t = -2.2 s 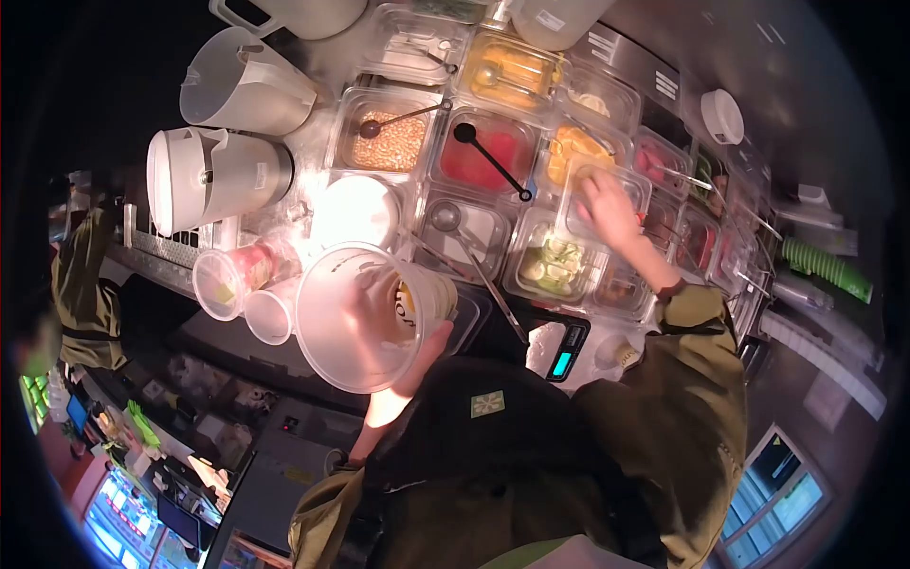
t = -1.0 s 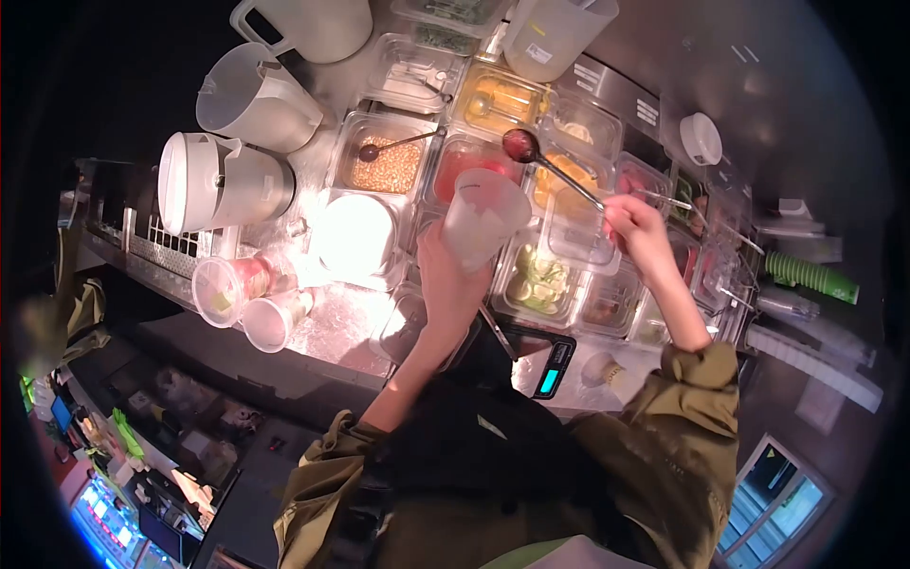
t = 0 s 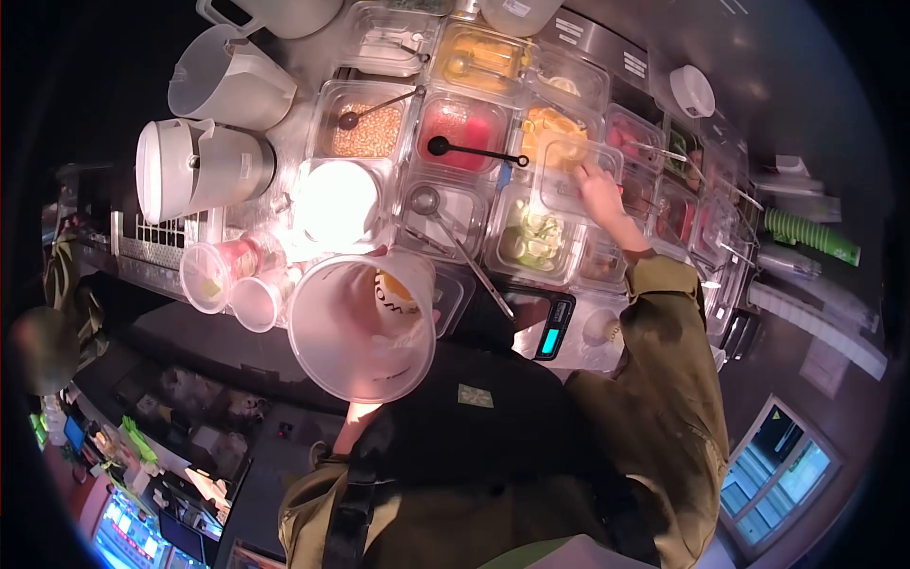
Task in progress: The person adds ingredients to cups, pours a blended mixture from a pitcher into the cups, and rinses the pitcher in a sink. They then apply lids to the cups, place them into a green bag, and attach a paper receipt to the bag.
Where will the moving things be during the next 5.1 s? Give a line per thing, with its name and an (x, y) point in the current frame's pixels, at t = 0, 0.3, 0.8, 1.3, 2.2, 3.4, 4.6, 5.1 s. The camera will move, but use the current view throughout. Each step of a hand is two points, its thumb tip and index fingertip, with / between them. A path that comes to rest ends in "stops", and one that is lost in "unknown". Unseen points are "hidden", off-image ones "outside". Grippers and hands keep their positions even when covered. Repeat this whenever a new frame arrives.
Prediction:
clear plastic drink cup with logo: (367, 321) (360, 352) (348, 389) (323, 345) (315, 335) (315, 335) (354, 317) (359, 423)
clear square container lid: (577, 176) (571, 161) (459, 135) stops
long steel scoop ladle: (461, 249) (461, 249) (461, 249) (474, 256) (496, 252) (477, 258) (519, 286) (467, 246)
left hand: (434, 314)/(379, 262) (422, 337)/(370, 288) (399, 364)/(370, 314) (356, 334)/(316, 326) (420, 191)/(405, 173) (381, 360)/(349, 357) (394, 332)/(330, 293) (394, 427)/(339, 401)
right hand: (582, 187)/(578, 174) (574, 188)/(567, 166) (492, 250)/(504, 242) (514, 297)/(513, 289) (530, 296)/(528, 282) (526, 309)/(513, 300) (581, 375)/(573, 355) (529, 238)/(529, 218)

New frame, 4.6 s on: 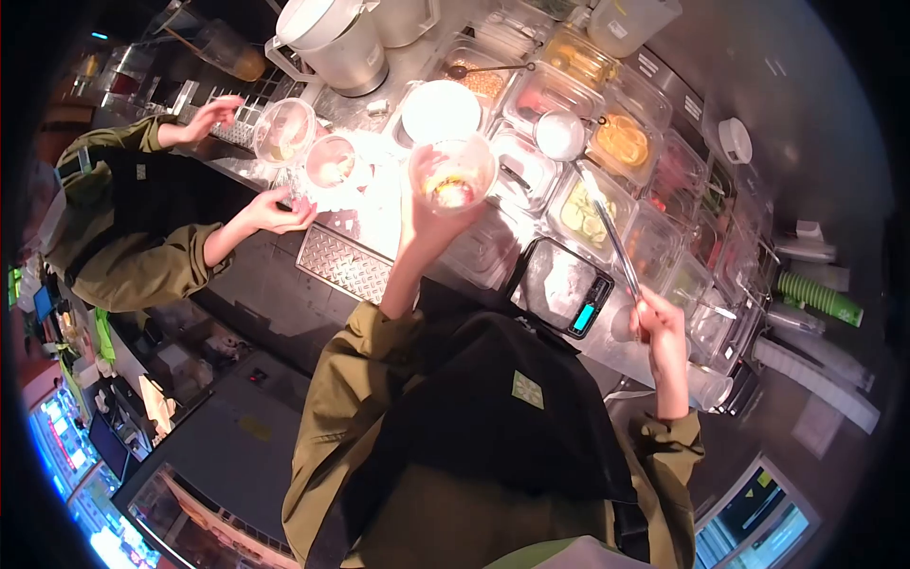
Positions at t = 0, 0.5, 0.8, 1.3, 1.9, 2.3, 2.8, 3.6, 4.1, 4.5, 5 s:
clear plastic drink cup with logo: (454, 176) (426, 270) (372, 203) (275, 105) (236, 34) outside outside (306, 62) (264, 112) (265, 153) (497, 309)
long steel scoop ladle: (599, 206) (543, 193) stops
round white pitcher lid: (441, 114) (441, 114) (441, 114) (441, 114) (441, 114) (441, 114) (441, 114) (441, 114) (436, 113) outside outside
left hand: (484, 206)/(438, 151) (458, 295)/(419, 234) (407, 231)/(370, 165) (302, 126)/(288, 75) (265, 56)/(251, 2) outside outside (331, 104)/(303, 34) (288, 140)/(263, 88) (294, 178)/(263, 123) (505, 368)/(536, 291)
right hand: (639, 305)/(631, 288) (596, 197)/(599, 182) outside outside outside outside outside outside (438, 116)/(436, 101) outside (581, 328)/(588, 319)

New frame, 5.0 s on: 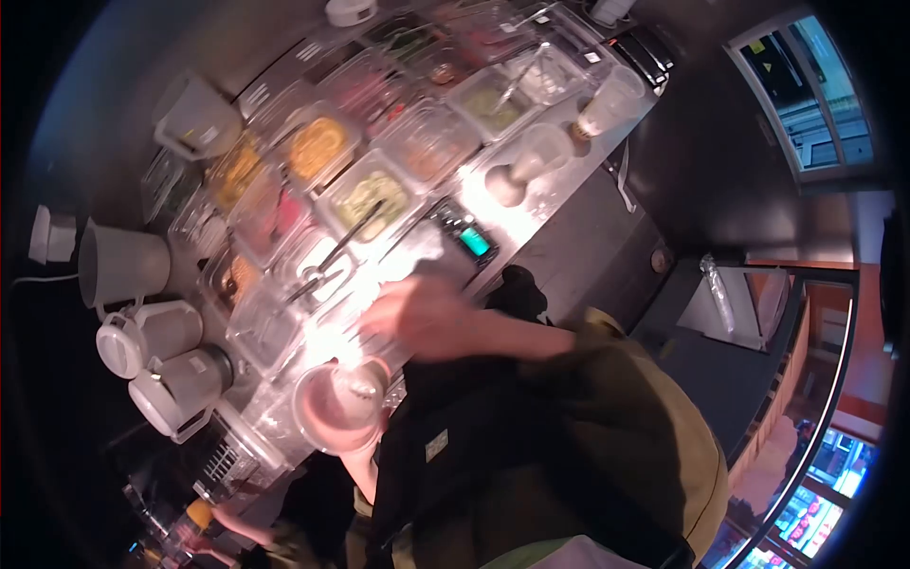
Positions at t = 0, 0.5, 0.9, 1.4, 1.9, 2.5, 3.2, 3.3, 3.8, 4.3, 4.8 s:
clear plastic drink cup with logo: (343, 404) (635, 222) (596, 309) outside outside outside outside outside outside (156, 565) (151, 557)
clear plastic drink cup with logo: (607, 107) (598, 110) (596, 161) (477, 537) outside outside outside outside (171, 557) (165, 568) (165, 568)
left hand: (410, 406)/(338, 364) (654, 248)/(623, 201) (625, 311)/(576, 304) (532, 557)/outside outside outside outside outside outside (160, 568)/(154, 563) (155, 560)/(149, 555)
right hand: (386, 331)/(373, 326) (592, 133)/(607, 110) (584, 191)/(588, 156) (511, 536)/(476, 537) outside outside outside outside (173, 562)/(169, 558) (157, 565)/(154, 562) (153, 560)/(150, 557)

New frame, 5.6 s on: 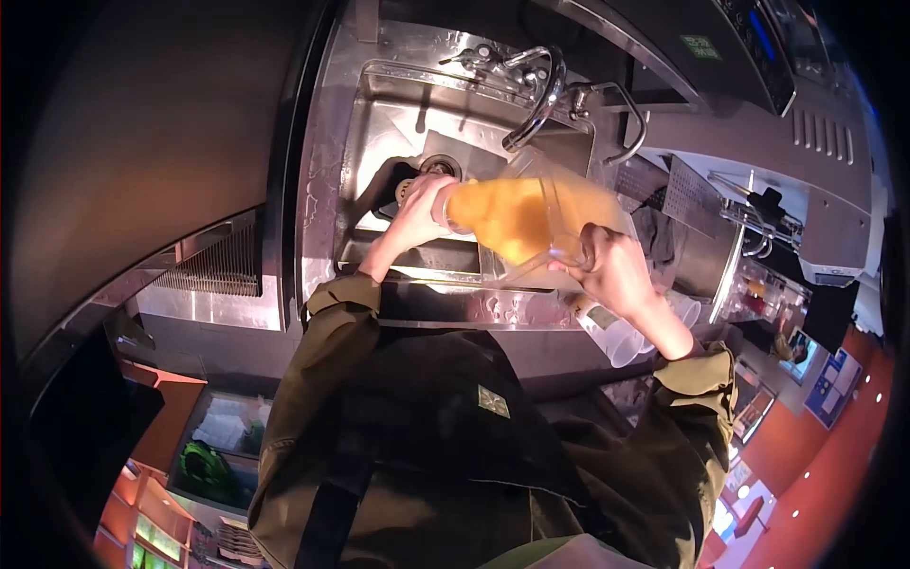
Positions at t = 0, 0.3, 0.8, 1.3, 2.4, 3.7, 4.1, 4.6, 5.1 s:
clear plastic drink cup with logo: (441, 203) (453, 211) (470, 215) (475, 216) (468, 214) (464, 218) (433, 209) (466, 220) (635, 258)
clear square blender pitcher: (543, 218) (555, 233) (570, 239) (572, 241) (561, 238) (565, 237) (535, 248) (541, 351) (574, 449)
left hand: (462, 229)/(453, 179) (465, 232)/(462, 186) (480, 241)/(484, 194) (486, 239)/(489, 193) (482, 238)/(484, 189) (477, 237)/(473, 193) (452, 235)/(431, 178) (493, 258)/(500, 195) (633, 285)/(655, 249)
right hand: (553, 271)/(590, 251) (562, 287)/(595, 269) (570, 287)/(604, 276) (574, 289)/(603, 274) (571, 294)/(603, 277) (586, 291)/(593, 275) (580, 316)/(605, 299) (556, 412)/(570, 405) (564, 484)/(568, 493)

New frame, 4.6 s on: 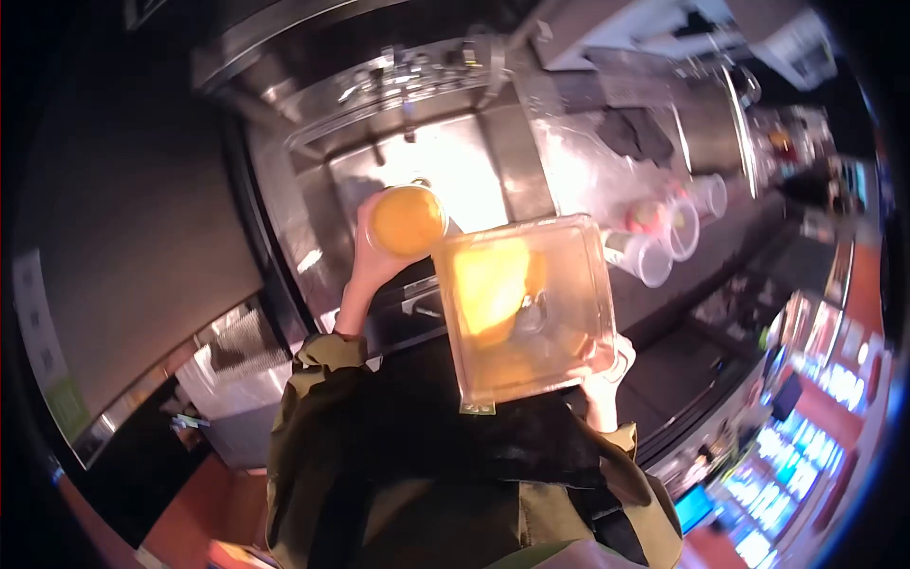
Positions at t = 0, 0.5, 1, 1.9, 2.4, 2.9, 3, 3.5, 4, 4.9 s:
clear plastic drink cup with logo: (405, 222) (615, 166) stops
clear plastic drink cup with logo: (638, 256) (638, 256) (643, 257) (459, 216) (465, 222) (467, 222) (467, 223) (470, 222) (472, 222) (460, 210)
clear square blender pitcher: (523, 306) (626, 393) (661, 387) (537, 226) (531, 229) (533, 226) (533, 221) (533, 225) (531, 223) (538, 233)
left hand: (441, 242)/(408, 187) (627, 194)/(625, 146) (624, 280)/(633, 222) (471, 234)/(464, 190) (472, 242)/(469, 197) (477, 243)/(471, 197) (477, 243)/(471, 198) (480, 244)/(475, 199) (483, 245)/(474, 200) (473, 233)/(458, 186)
right hand: (564, 362)/(588, 349) (633, 436)/(647, 443) (670, 437)/(683, 425) (559, 288)/(570, 259) (557, 292)/(562, 258) (544, 282)/(564, 257) (537, 282)/(565, 257) (557, 277)/(561, 256) (553, 276)/(557, 251) (571, 282)/(611, 272)

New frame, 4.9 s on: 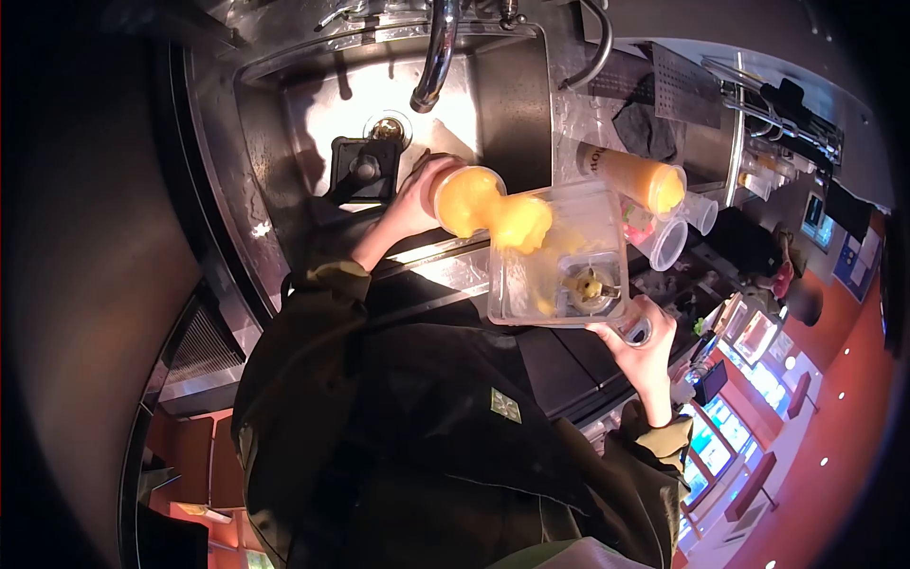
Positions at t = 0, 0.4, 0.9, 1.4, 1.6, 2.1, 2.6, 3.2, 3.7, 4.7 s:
clear plastic drink cup with logo: (462, 198) (454, 172) (475, 193) (506, 203) (506, 201) (504, 194) (502, 188) (484, 175) (320, 238) (297, 272)
clear square blender pitcher: (559, 256) (565, 264) (690, 317) (727, 291) (732, 287) (734, 276) (733, 276) (692, 302) (561, 219) (394, 148)
left hand: (467, 220)/(459, 162) (461, 195)/(452, 141) (477, 213)/(472, 154) (508, 224)/(507, 165) (508, 220)/(506, 160) unknown
right hand: (587, 325)/(629, 323) (590, 332)/(619, 322) (720, 357)/(723, 364) (756, 287)/(767, 292) (755, 283)/(774, 295) (753, 273)/(783, 293) (750, 280)/(778, 294) (720, 343)/(718, 350) (639, 309)/(605, 294) (435, 131)/(447, 130)

